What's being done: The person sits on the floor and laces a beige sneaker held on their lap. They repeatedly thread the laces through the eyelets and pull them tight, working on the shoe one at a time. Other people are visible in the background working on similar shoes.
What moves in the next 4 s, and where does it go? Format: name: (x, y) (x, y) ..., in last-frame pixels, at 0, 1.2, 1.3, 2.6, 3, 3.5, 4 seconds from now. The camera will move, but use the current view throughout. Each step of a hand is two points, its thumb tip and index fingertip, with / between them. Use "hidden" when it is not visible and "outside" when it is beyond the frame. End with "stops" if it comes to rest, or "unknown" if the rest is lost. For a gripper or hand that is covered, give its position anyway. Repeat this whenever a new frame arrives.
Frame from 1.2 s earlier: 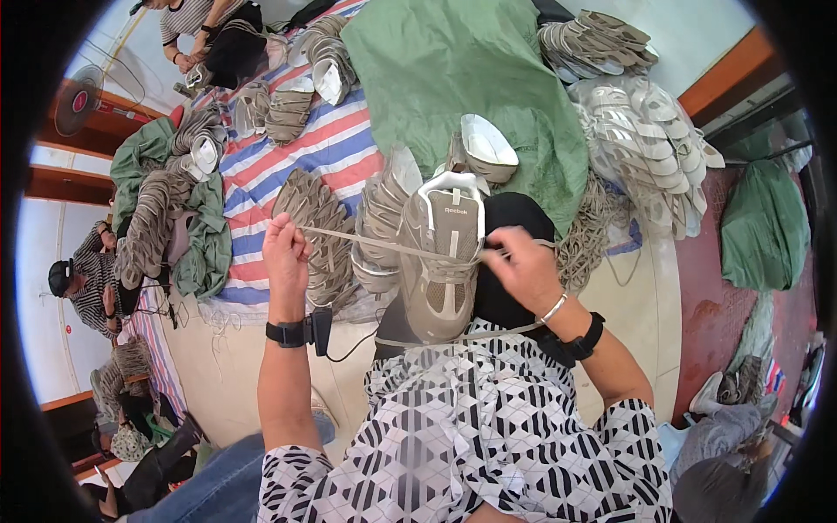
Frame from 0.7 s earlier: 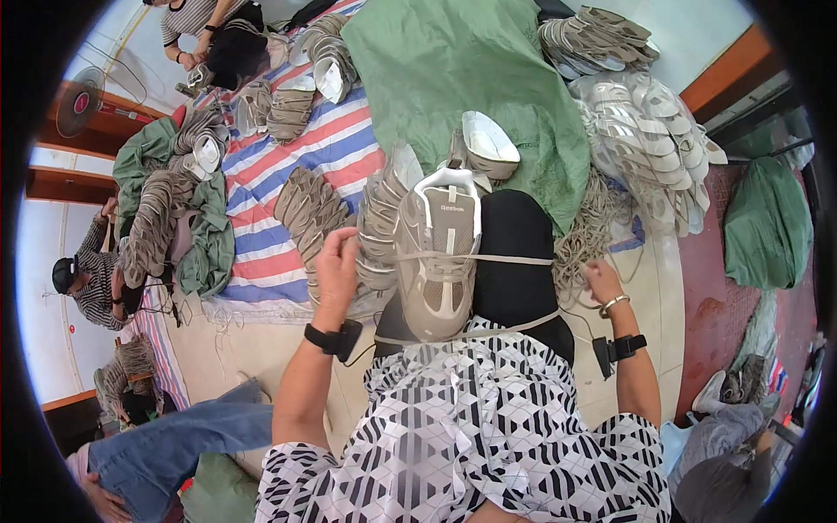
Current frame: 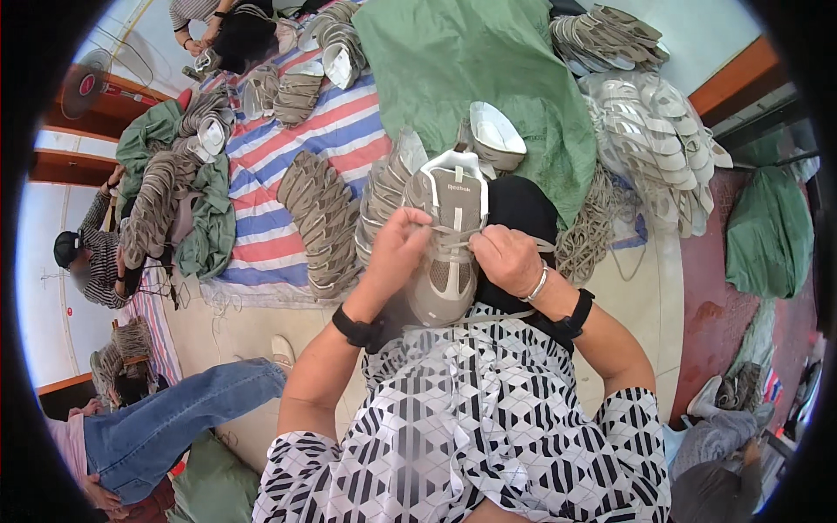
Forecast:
left hand: (430, 230)/(428, 225) (404, 222)/(408, 201) (411, 227)/(414, 206) (424, 237)/(427, 253) (431, 230)/(419, 239) stops
right hand: (479, 251)/(482, 246) (579, 187)/(574, 186) (576, 179)/(570, 177) (488, 245)/(492, 248) (493, 253)/(491, 253) (497, 244)/(496, 237) (494, 248)/(492, 242)

